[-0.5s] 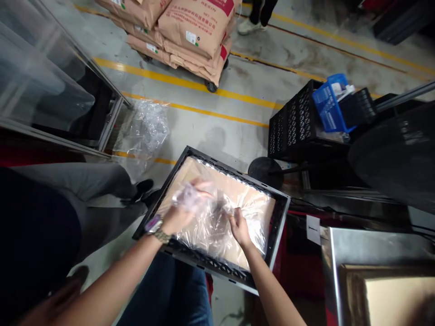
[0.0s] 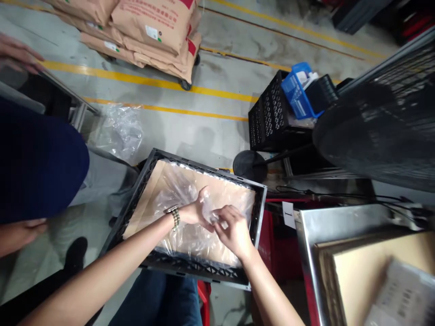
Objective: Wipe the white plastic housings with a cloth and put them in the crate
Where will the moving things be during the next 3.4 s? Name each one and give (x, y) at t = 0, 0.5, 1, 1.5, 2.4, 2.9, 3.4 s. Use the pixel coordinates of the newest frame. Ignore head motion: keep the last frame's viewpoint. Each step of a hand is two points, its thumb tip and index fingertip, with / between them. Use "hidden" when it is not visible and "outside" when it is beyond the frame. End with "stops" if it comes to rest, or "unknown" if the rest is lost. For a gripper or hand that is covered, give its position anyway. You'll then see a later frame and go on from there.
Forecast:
right hand: (214, 221)/(210, 217) (213, 196)/(208, 193) (208, 192)/(210, 197) (213, 196)/(209, 201) (209, 208)/(207, 206) (205, 190)/(202, 195) (212, 204)/(214, 208)

